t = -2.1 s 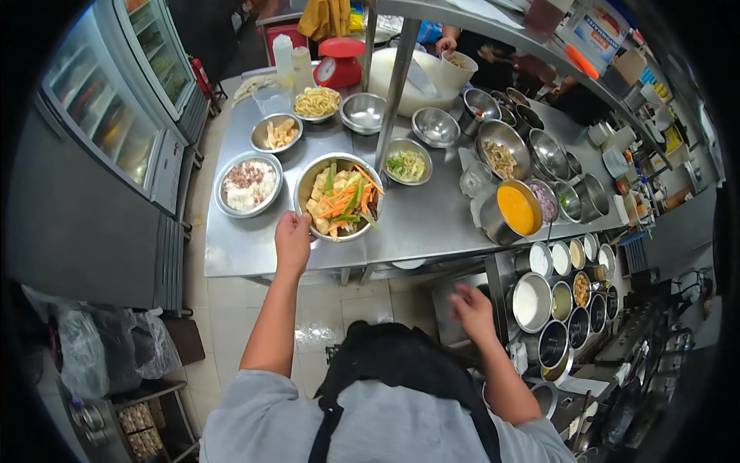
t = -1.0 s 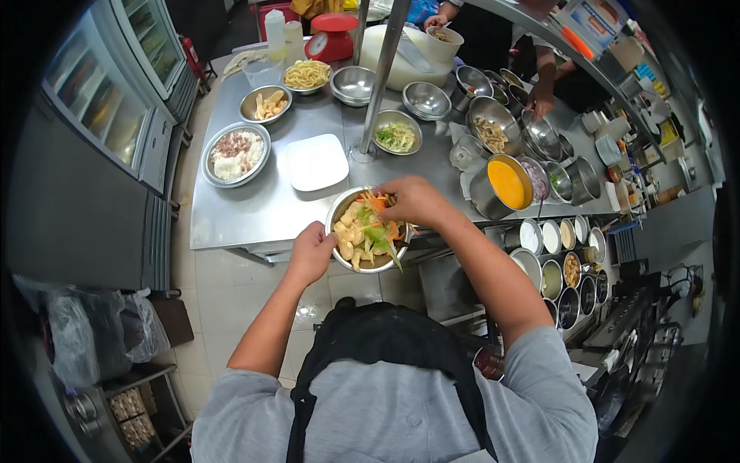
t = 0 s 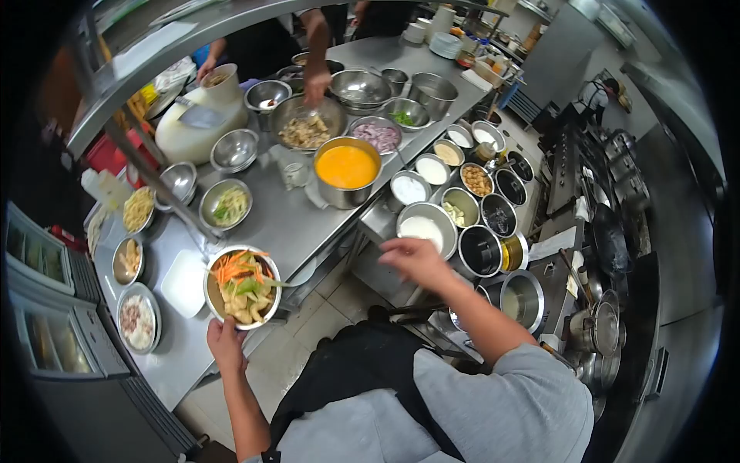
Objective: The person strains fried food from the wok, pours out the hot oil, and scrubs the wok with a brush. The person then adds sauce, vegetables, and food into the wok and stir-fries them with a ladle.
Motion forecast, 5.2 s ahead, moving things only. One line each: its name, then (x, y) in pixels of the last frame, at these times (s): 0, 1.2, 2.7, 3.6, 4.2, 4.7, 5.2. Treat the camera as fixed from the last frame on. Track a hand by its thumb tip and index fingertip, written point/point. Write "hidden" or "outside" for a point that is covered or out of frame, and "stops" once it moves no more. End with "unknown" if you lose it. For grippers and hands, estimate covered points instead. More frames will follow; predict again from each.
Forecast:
steel mixing bowl: (243, 287) (372, 222) (359, 234) (333, 252) (303, 266) (289, 287) (297, 318)
battered fried food piece: hidden hidden hidden hidden (316, 235) (289, 293) hidden
sliced carrots and green vegetables: (239, 274) (368, 209) (355, 222) (321, 229) (299, 257) (283, 272) (297, 309)
batch of battered fried food: (247, 303) (362, 242) (351, 255) (326, 268) (303, 281) (291, 301) (291, 329)
left hand: (228, 315)/(231, 316) (347, 251)/(348, 254) (339, 268)/(339, 274) (320, 275)/(320, 281) (291, 289)/(294, 293) (284, 309)/(284, 314) (282, 334)/(280, 341)
right hand: (389, 257)/(385, 247) (414, 184)/(410, 173) (476, 182)/(478, 180) (339, 266)/(319, 262) (339, 231)/(328, 228) (311, 295)/(298, 281) (403, 336)/(409, 335)

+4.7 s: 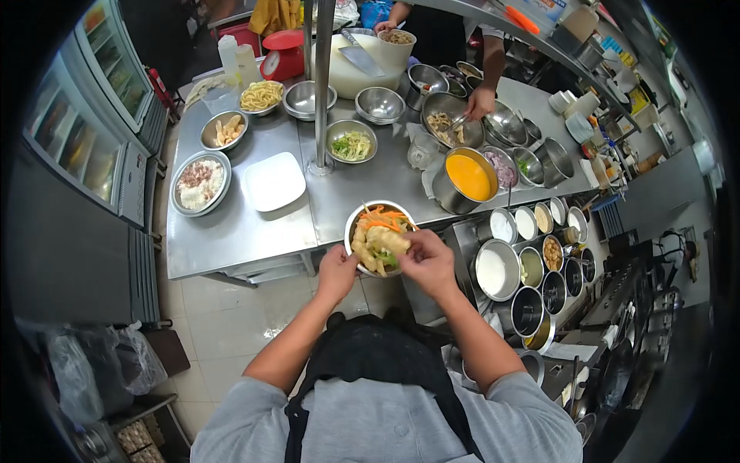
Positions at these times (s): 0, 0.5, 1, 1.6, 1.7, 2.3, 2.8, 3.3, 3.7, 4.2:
steel mixing bowl: (380, 238) (375, 267) (361, 204) (363, 201) (363, 201) (363, 201) (363, 201) (363, 201) (363, 201) hidden
long steel ladle with wooden grip: hidden hidden hidden (524, 452) (524, 452) outside (557, 365) (540, 353) (580, 401) outside
sliced carrots and green vegetables: (383, 223) (380, 259) (366, 201) (362, 199) (362, 199) (362, 199) (362, 199) (362, 199) hidden hidden
batch of battered fried food: (368, 252) (355, 275) hidden hidden hidden hidden hidden hidden hidden hidden
left hand: (357, 255)/(354, 259) (344, 274)/(338, 279) (336, 209)/(333, 206) (383, 360)/(375, 358) (405, 366)/(398, 363) (443, 352)/(436, 350) (427, 334)/(421, 333) (395, 319)/(389, 320) (422, 350)/(419, 349) outside
right hand: (405, 254)/(402, 236) (442, 338)/(448, 340) (399, 446)/(398, 444) (405, 441)/(405, 443) (453, 439)/(449, 436) (532, 458)/(530, 461) (534, 385)/(534, 385) (531, 359)/(528, 361) (568, 423)/(572, 409) outside

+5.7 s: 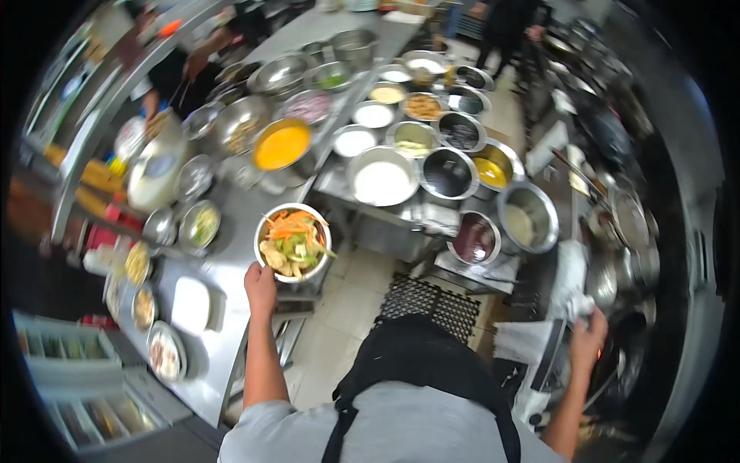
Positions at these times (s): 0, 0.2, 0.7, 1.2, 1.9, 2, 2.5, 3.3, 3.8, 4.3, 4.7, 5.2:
steel mixing bowl: (293, 243) (441, 253) (622, 340) (635, 333) (639, 325) (639, 323) (638, 321) (636, 320) (639, 320) (635, 322) stops
sliced carrots and green vegetables: (296, 234) (439, 246) (613, 334) (621, 359) (620, 359) stops
batch of battered fried food: (281, 257) (421, 258) (618, 335) (633, 328) (635, 325) (635, 324) (634, 322) (632, 321) (635, 321) (631, 323) stops
left hand: (271, 266)/(273, 273) (403, 256)/(404, 261) (616, 326)/(613, 329) (632, 319)/(628, 320) (635, 310)/(632, 313) (635, 308)/(631, 311) (633, 307)/(630, 310) (632, 307)/(628, 309) (633, 309)/(629, 311) (629, 308)/(625, 310) (627, 316)/(625, 318) (629, 312)/(627, 316)
right hand: (579, 324)/(594, 309) (528, 302)/(547, 270) (626, 341)/(633, 335) (644, 353)/(649, 351) (647, 346)/(648, 346) (645, 345)/(649, 344) (644, 349)/(646, 346) (639, 343)/(639, 344) (635, 338)/(633, 343) (646, 345)/(646, 345) (639, 326)/(643, 319) (648, 344)/(650, 340)

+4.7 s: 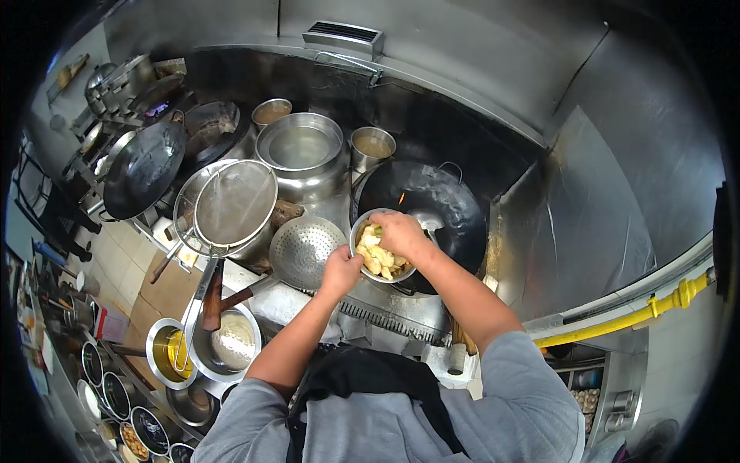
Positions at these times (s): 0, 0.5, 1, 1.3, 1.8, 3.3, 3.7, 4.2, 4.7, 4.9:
steel mixing bowl: (383, 247) (378, 245) (371, 246) (384, 252) (306, 256) stops
long steel ladle with wooden grip: (443, 266) (443, 266) (443, 266) (443, 266) (442, 267) (463, 294) (478, 253) (462, 276) (393, 337) (304, 412)
batch of battered fried food: (379, 253) (378, 250) (371, 251) (381, 260) (306, 258) stops
left hand: (359, 256)/(361, 257) (354, 256)/(358, 256) (348, 257)/(351, 260) (356, 260)/(356, 262) (289, 265)/(290, 265) (351, 418)/(337, 409) (326, 423)/(317, 414) (326, 427)/(318, 420) (313, 459)/(306, 454) outside
right hand: (381, 237)/(373, 222) (414, 217)/(411, 208) (418, 221)/(417, 218) (382, 238)/(376, 232) (449, 288)/(458, 270) (490, 337)/(486, 320) (478, 293)/(481, 284) (473, 309)/(473, 300) (434, 401)/(426, 383) (380, 445)/(361, 426)

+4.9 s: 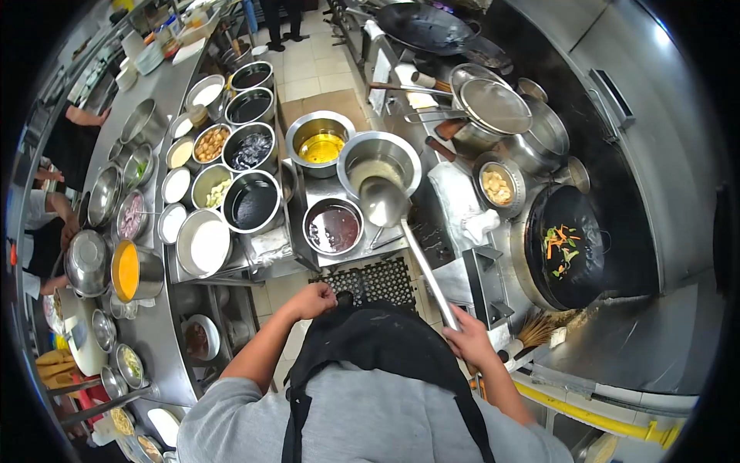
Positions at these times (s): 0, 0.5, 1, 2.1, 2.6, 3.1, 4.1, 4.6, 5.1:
long steel ladle with wooden grip: (417, 255) (350, 252) (363, 265) (374, 270) (381, 272) (392, 282) (600, 304) (613, 293) (604, 286)
left hand: (334, 303)/(332, 302) (298, 314)/(295, 314) (302, 332)/(299, 332) (319, 349)/(312, 354) (329, 354)/(322, 357) (337, 359)/(330, 362) (460, 324)/(463, 328) (478, 220)/(469, 213) (492, 181)/(486, 181)
right hand: (446, 332)/(449, 304) (374, 291)/(374, 274) (386, 303)/(382, 293) (395, 297)/(396, 293) (395, 303)/(398, 299) (408, 303)/(412, 303) (583, 346)/(585, 333) (586, 339)/(592, 327) (570, 331)/(580, 323)

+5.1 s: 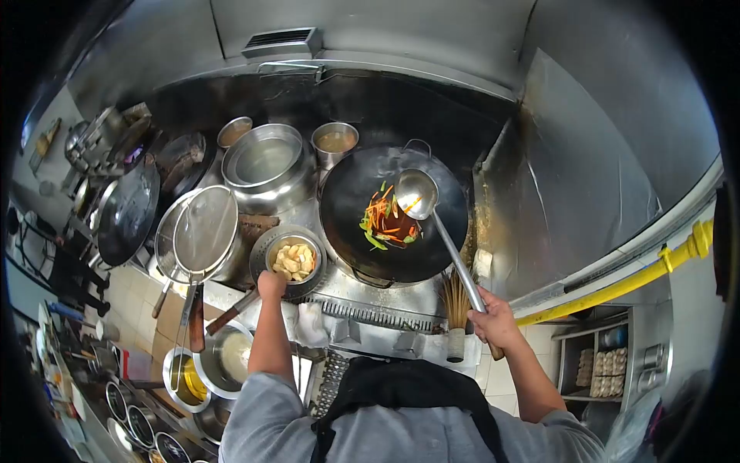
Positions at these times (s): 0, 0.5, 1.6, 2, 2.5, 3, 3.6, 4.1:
steel mixing bowl: (293, 258) (341, 212) (366, 173) (344, 249) outside hidden hidden hidden
long steel ladle with wooden grip: (449, 247) (459, 251) (481, 258) (468, 258) (445, 278) hidden hidden (271, 180)
batch of battered fried food: (294, 260) (336, 214) (391, 219) (391, 219) (391, 219) (391, 219) (391, 219) hidden
left hand: (277, 273)/(276, 277) (319, 207)/(314, 210) (361, 175)/(354, 179) (318, 268)/(312, 271) outside unknown
right hand: (470, 314)/(472, 285) (469, 312)/(474, 284) (492, 314)/(494, 288) (482, 300)/(484, 283) (444, 316)/(442, 310) (364, 309)/(365, 301) unknown

